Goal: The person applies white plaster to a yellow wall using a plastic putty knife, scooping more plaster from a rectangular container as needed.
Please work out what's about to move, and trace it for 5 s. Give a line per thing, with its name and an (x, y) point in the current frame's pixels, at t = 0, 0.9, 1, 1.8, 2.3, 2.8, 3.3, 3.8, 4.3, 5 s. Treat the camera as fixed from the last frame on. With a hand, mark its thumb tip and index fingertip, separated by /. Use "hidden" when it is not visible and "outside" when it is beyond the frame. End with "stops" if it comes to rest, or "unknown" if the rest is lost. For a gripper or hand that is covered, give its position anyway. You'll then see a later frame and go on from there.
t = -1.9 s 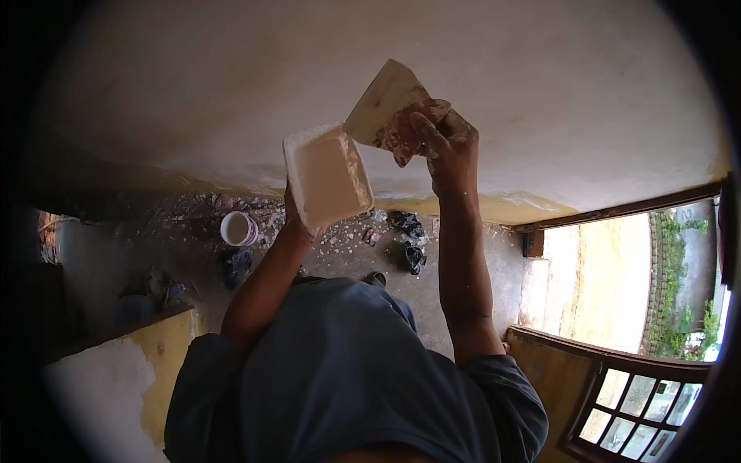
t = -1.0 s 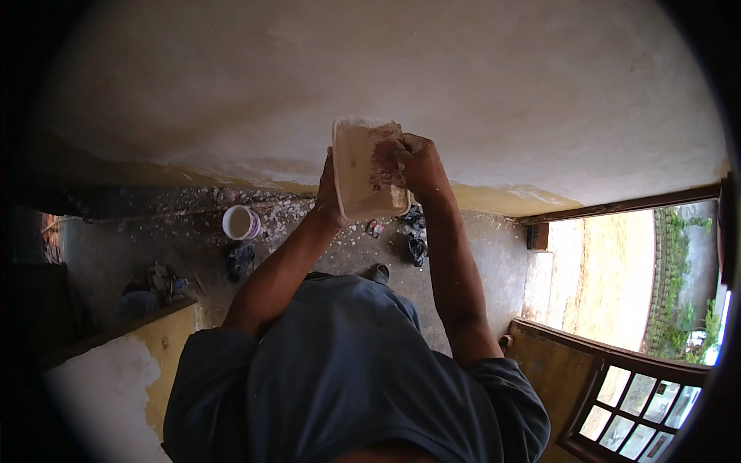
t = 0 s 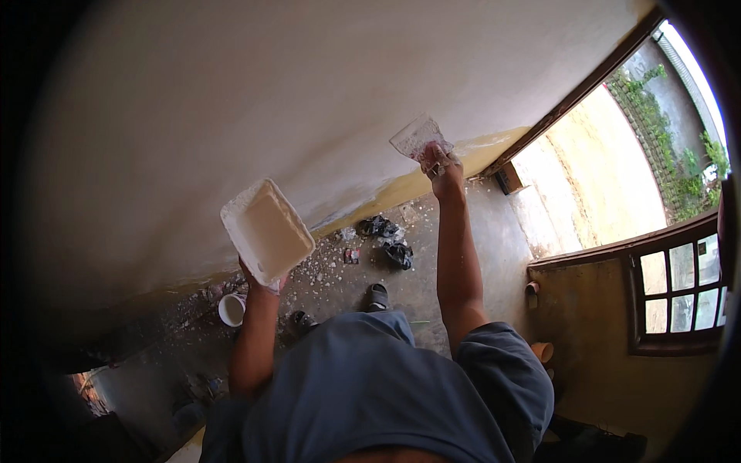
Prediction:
rectangular white plaster container: (267, 230) (263, 242) (265, 241) (295, 252) hidden hidden hidden hidden hidden hidden
plaster-covered red plastic putty knife: (421, 141) (494, 23) (496, 31) (456, 28) (450, 149) (512, 40) (435, 122) (444, 105) (429, 116) (413, 130)
left hand: (244, 233)/(257, 215) (241, 249)/(252, 229) (242, 248)/(252, 228) (277, 259)/(283, 237) unknown
right hand: (434, 147)/(432, 146) (518, 29)/(506, 28) (513, 42)/(503, 41) (481, 27)/(471, 27) (456, 146)/(454, 147) (529, 39)/(514, 41) (443, 117)/(441, 119) (463, 101)/(455, 108) (453, 20)/(449, 31) (416, 131)/(418, 126)

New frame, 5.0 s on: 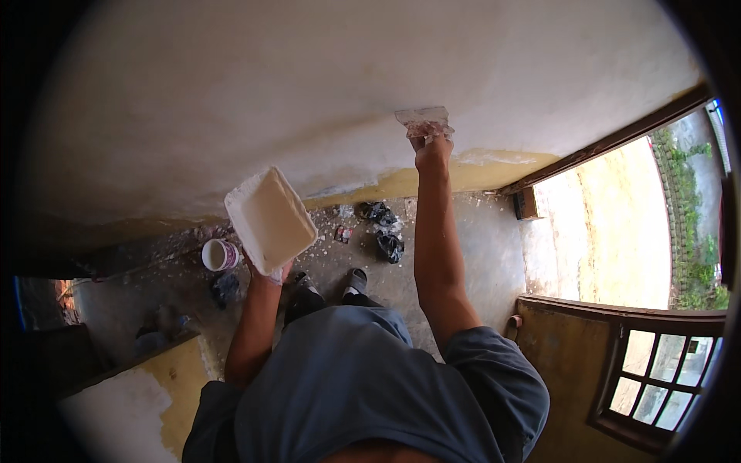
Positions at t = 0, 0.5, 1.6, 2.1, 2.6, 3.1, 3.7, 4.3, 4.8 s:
rectangular white plaster container: hidden hidden hidden hidden hidden (306, 173) (298, 182) (300, 192) (262, 210)
plaster-covered red plastic putty knife: (424, 123) (465, 82) (477, 93) (493, 106) (458, 48) (350, 106) (297, 175) (306, 175) (385, 159)
right hand: (427, 124)/(431, 120) (445, 85)/(456, 80) (469, 103)/(482, 95) (505, 106)/(503, 104) (445, 73)/(457, 48) (360, 105)/(373, 87) (295, 171)/(309, 147) (316, 161)/(318, 145) (394, 154)/(397, 151)

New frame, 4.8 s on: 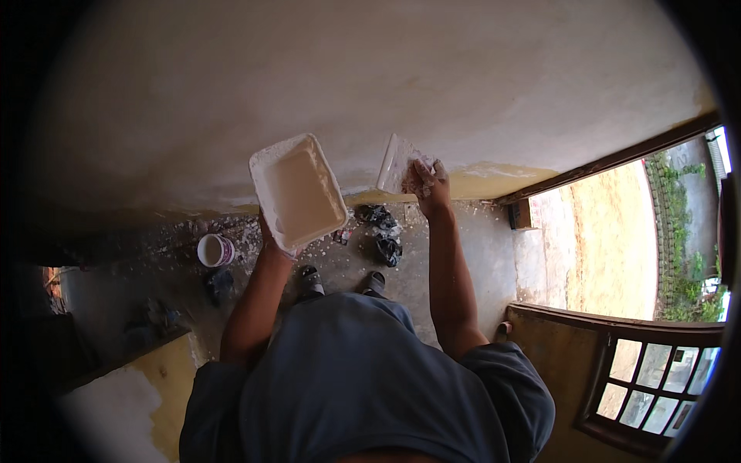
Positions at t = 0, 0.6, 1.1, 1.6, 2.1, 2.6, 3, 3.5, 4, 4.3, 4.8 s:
rectangular white plaster container: (281, 211) (238, 227) (244, 219) (235, 232) (234, 228) (244, 215) (240, 220) (257, 214) (249, 212) stops
plaster-covered red plastic putty knife: (404, 167) (399, 148) (448, 51) (388, 171) (392, 128) (484, 40) (421, 173) (442, 115) (494, 82) (539, 57) (532, 96)
right hand: (414, 163)/(416, 160) (410, 144)/(409, 143) (479, 48)/(473, 56) (398, 173)/(396, 171) (410, 122)/(408, 123) (513, 65)/(500, 58) (430, 169)/(431, 166) (455, 117)/(453, 113) (587, 10)/(583, 10) (529, 68)/(540, 58) (526, 106)/(535, 98)

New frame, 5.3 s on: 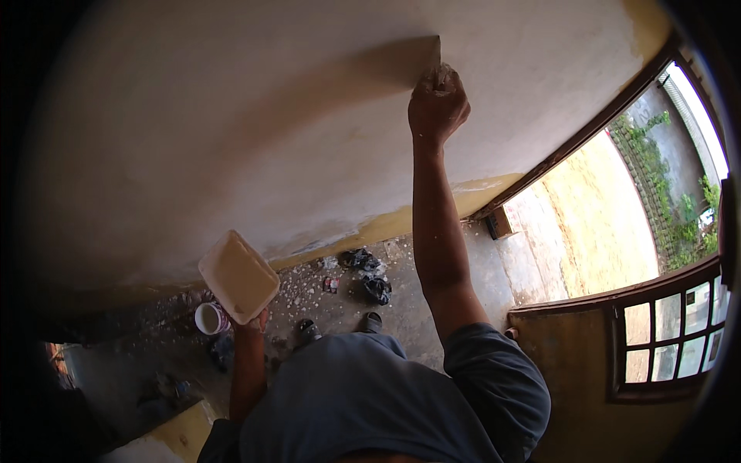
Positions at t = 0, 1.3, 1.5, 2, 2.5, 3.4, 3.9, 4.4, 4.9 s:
rectangular white plaster container: (239, 277) (264, 270) (263, 270) (245, 276) (254, 263) (281, 246) (289, 243) (289, 251) (280, 309)
plaster-covered red plastic putty knife: (437, 63) (497, 70) (435, 65) (311, 137) (380, 58) (277, 239) (314, 221) (390, 216) (401, 224)
left hand: (224, 288)/(229, 266) (251, 277)/(254, 255) (251, 276)/(253, 253) (238, 283)/(235, 257) (231, 261)/(242, 239) (251, 237)/(280, 219) (270, 237)/(290, 219) (273, 247)/(282, 233) (272, 313)/(281, 293)
right hand: (430, 73)/(436, 69) (496, 75)/(503, 74) (433, 83)/(439, 74) (303, 168)/(293, 152) (369, 86)/(379, 62) (279, 231)/(281, 216) (323, 213)/(323, 209) (400, 213)/(399, 211) (407, 225)/(408, 221)

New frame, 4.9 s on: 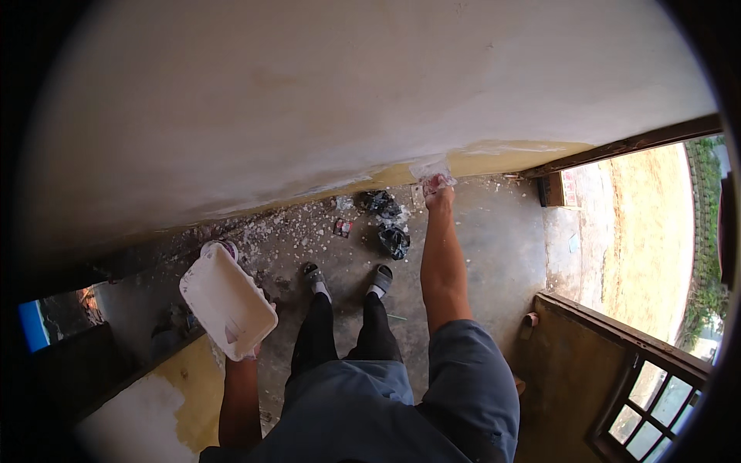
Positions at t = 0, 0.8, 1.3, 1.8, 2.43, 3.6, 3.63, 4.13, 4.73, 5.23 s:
rectangular white plaster container: (228, 301) (257, 299) (254, 299) (272, 305) (269, 306) (277, 302) (278, 302) (277, 304) (278, 305) (290, 294)
plaster-covered red plastic putty knife: (432, 175) (448, 139) (507, 134) (424, 175) (440, 156) (480, 101) (453, 113) (508, 118) (538, 108) (474, 124)
left hand: (216, 308)/(233, 278) (242, 308)/(263, 282) (240, 310)/(257, 282) (260, 311)/(277, 284) (257, 314)/(275, 287) (265, 310)/(284, 283) (265, 310)/(284, 284) (263, 311)/(281, 285) (267, 312)/(284, 286) (276, 298)/(297, 274)
right hand: (439, 177)/(443, 172) (458, 133)/(463, 131) (515, 151)/(518, 140) (425, 175)/(429, 172) (442, 174)/(453, 162) (469, 151)/(488, 136) (452, 154)/(467, 135) (503, 121)/(511, 115) (526, 134)/(532, 113) (463, 138)/(468, 127)

